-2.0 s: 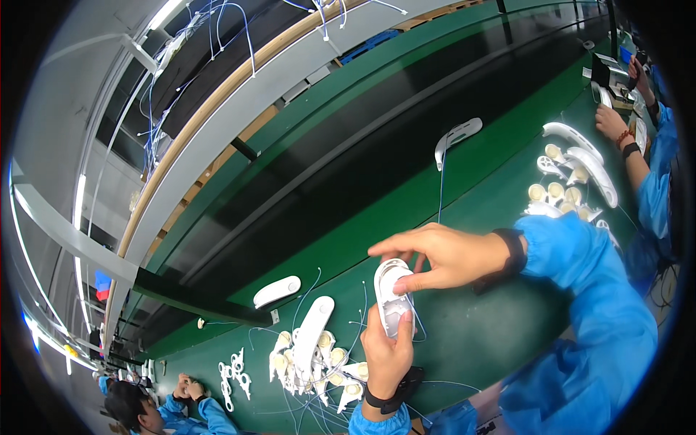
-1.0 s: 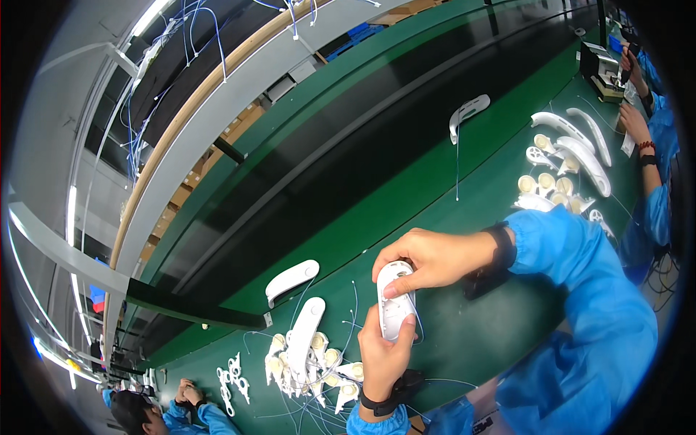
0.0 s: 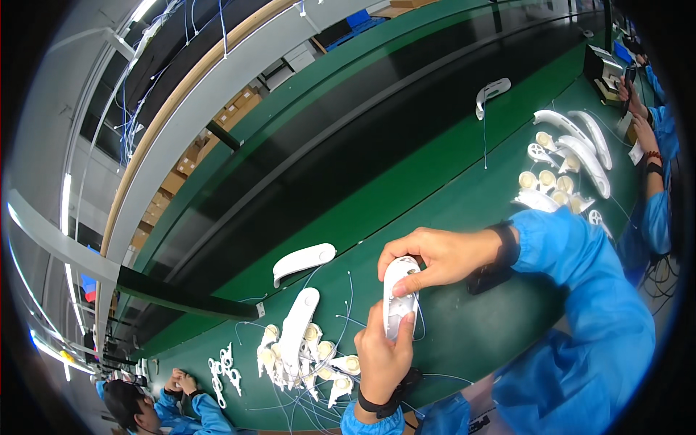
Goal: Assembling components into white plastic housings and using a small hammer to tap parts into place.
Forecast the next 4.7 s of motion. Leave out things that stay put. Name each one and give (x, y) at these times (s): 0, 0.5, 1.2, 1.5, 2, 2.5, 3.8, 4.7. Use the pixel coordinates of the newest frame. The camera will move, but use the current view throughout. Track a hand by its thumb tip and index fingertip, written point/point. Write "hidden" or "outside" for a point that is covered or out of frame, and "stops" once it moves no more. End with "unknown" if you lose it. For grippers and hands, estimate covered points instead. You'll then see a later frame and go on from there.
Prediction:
small hammer: hidden (449, 253) (460, 248) (459, 263) (466, 229) (481, 249) stops
white curved plastic housing: (400, 298) (423, 300) (423, 278) (423, 278) (443, 270) (419, 143) (446, 124) (446, 124)
white curved plastic housing: (303, 260) (303, 260) (303, 260) (303, 260) (303, 260) (303, 260) (289, 343) (276, 337)
white speaker insert with blue wire: (403, 276) (412, 273) (410, 266) (412, 268) (440, 266) (458, 126) hidden hidden
white speaker insert with blue wire: hidden hidden (241, 281) (241, 281) (241, 281) (241, 281) (241, 281) (295, 228)
left hand: (407, 313)/(395, 304) (403, 306)/(387, 270) (420, 309)/(403, 274) (421, 310)/(404, 275) (426, 315)/(403, 278) (396, 318)/(343, 294) (338, 315)/(371, 288) (343, 319)/(330, 306)
right hand: (395, 297)/(388, 283) (438, 271)/(440, 246) (494, 266)/(493, 262) (489, 277)/(490, 274) (478, 262)/(471, 235) (466, 126)/(460, 130) (377, 335)/(341, 326) (313, 220)/(304, 211)

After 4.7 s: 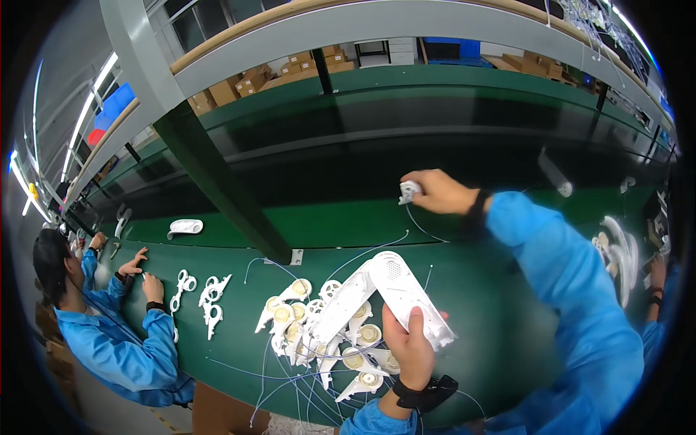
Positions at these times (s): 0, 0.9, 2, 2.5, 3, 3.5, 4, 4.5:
small hammer: (561, 291) (561, 291) (561, 291) (561, 291) (561, 291) (540, 280) (516, 323) (542, 274)
white curved plastic housing: (409, 299) (541, 291) (561, 299) (557, 297) (562, 288) (501, 306) (501, 302) (526, 300)
white speaker insert with blue wire: (409, 191) (586, 279) (551, 286) (541, 285) (544, 283) (491, 296) (492, 295) (518, 296)
left hand: (417, 310)/(403, 290) (478, 330)/(465, 292) (492, 337)/(481, 310) (499, 339)/(482, 296) (493, 344)/(501, 293) (460, 345)/(465, 303) (461, 344)/(467, 303) (475, 351)/(468, 298)
right hand: (413, 196)/(404, 183) (537, 298)/(526, 280) (507, 306)/(492, 286) (501, 295)/(492, 288) (519, 281)/(502, 286) (559, 317)/(562, 310) (539, 354)/(538, 345) (547, 317)/(551, 289)

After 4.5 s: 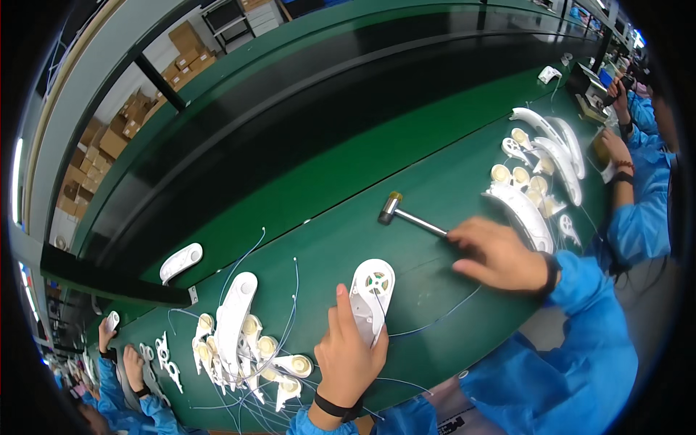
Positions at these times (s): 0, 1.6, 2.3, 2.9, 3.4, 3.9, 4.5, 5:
small hammer: (426, 225) (412, 240) (412, 240) (412, 240) (412, 240) (412, 240) (412, 240) (417, 233)
white curved plastic housing: (370, 301) (346, 196) (514, 55) stops
white curved plastic housing: (181, 261) (181, 261) (229, 230) (245, 374) (227, 373) (220, 340) (338, 285) (331, 311)
white speaker insert with blue wire: (376, 282) (391, 152) hidden hidden hidden hidden hidden hidden
white speaker insert with blue wire: (297, 365) (297, 365) (297, 365) (297, 365) (297, 365) (321, 306) (364, 290) (342, 296)
left hand: (380, 331)/(335, 286) (362, 319)/(304, 292) (363, 307)/(358, 312) (281, 306)/(342, 277) (217, 393)/(224, 373) (218, 358)/(209, 338) (357, 312)/(337, 277) (358, 317)/(334, 289)
right hand: (459, 269)/(452, 235) (404, 149)/(396, 159) (284, 200)/(278, 180) (339, 276)/(285, 261) (325, 357)/(297, 345) (347, 301)/(328, 294) (389, 280)/(358, 255) (365, 286)/(335, 263)

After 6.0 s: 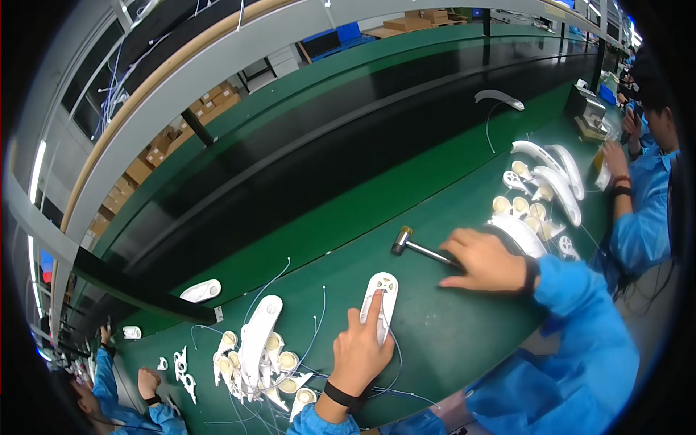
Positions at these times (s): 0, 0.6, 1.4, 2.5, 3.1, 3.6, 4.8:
small hammer: (432, 253) (429, 293) (434, 275) (401, 269) stops
white curved plastic housing: (378, 307) (373, 300) (373, 301) (350, 324) (379, 138) (498, 107) (498, 107)
white curved plastic housing: (200, 290) (200, 290) (200, 290) (200, 290) (200, 290) (311, 234) (465, 337)
white speaker insert with blue wire: (383, 286) (377, 287) (378, 288) (375, 292) (418, 142) hidden hidden
left hand: (385, 338)/(378, 291) (378, 337)/(374, 294) (378, 337)/(371, 293) (378, 347)/(343, 320) (350, 341)/(310, 316) (351, 327)/(332, 310) (426, 399)/(423, 356)
right hand: (445, 282)/(448, 254) (476, 307)/(472, 302) (475, 297)/(471, 290) (385, 288)/(383, 301) (426, 138)/(419, 146) (334, 236)/(325, 206) (322, 402)/(305, 401)

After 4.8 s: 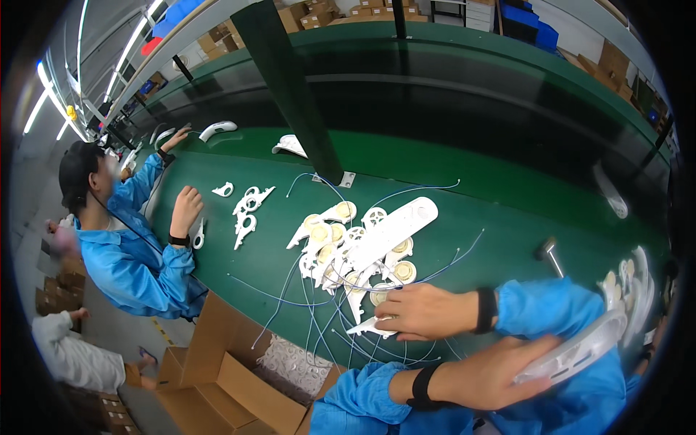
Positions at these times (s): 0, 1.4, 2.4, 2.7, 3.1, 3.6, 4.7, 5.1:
small hammer: (555, 263) hidden hidden hidden hidden (552, 284) (532, 312) (541, 307)
white curved plastic housing: (574, 350) (612, 275) (604, 284) (601, 285) (597, 282) (548, 295) (543, 279) (549, 281)
white speaker insert with blue wire: (376, 325) (565, 267) (553, 267) (544, 265) (539, 272) (540, 287) (516, 273) (516, 276)
left hand: (543, 384)/(562, 343) (507, 299)/(514, 270) (510, 312)/(510, 287) (516, 317)/(516, 264) (504, 318)/(524, 261) (512, 330)/(532, 277) (491, 309)/(508, 267) (491, 306)/(509, 265)
right hand: (396, 336)/(383, 324) (568, 269)/(567, 246) (548, 265)/(537, 252) (539, 257)/(525, 256) (547, 267)/(544, 251) (563, 334)/(580, 313) (550, 352)/(548, 346) (552, 349)/(550, 344)

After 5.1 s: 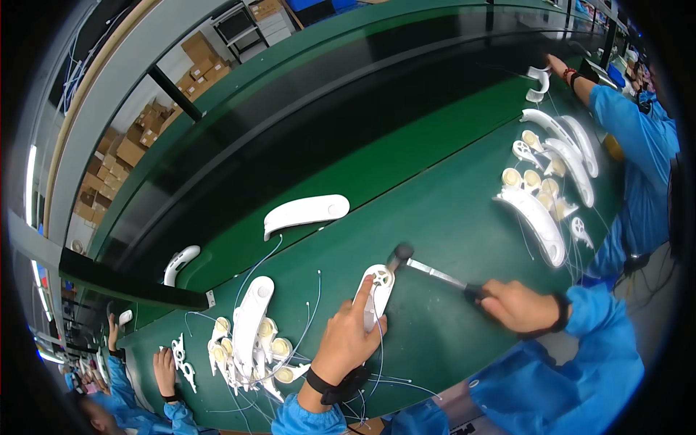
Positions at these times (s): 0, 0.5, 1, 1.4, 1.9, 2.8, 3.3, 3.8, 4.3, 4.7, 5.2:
small hammer: (440, 275) (442, 279) (436, 289) (439, 280) (441, 277) (446, 252) stops
white curved plastic housing: (375, 297) (376, 300) (373, 299) (374, 298) (373, 298) (422, 311) (351, 304) (346, 248) (365, 86) stops
white curved plastic housing: (306, 211) (306, 211) (306, 211) (306, 211) (306, 211) (306, 211) (306, 211) (306, 211) (447, 122) (320, 318) (288, 381)
white speaker insert with blue wire: (381, 278) (380, 279) (378, 277) (379, 276) (378, 276) (432, 285) (417, 259) (405, 202) hidden hidden hidden
left hand: (381, 318)/(367, 274) (381, 320)/(368, 276) (381, 320)/(366, 275) (380, 320)/(366, 275) (381, 320)/(366, 277) (429, 345)/(379, 291) (403, 353)/(355, 298) (362, 340)/(319, 310) (356, 320)/(322, 293) (360, 338)/(373, 305) (334, 386)/(335, 370)
right hand: (484, 305)/(481, 297) (482, 303)/(486, 295) (481, 311)/(483, 302) (481, 307)/(483, 298) (481, 304)/(483, 296) (416, 287)/(410, 290) (410, 251)/(398, 264) (405, 192)/(391, 203) (468, 135)/(457, 110) (378, 302)/(347, 310) (304, 164)/(300, 158)

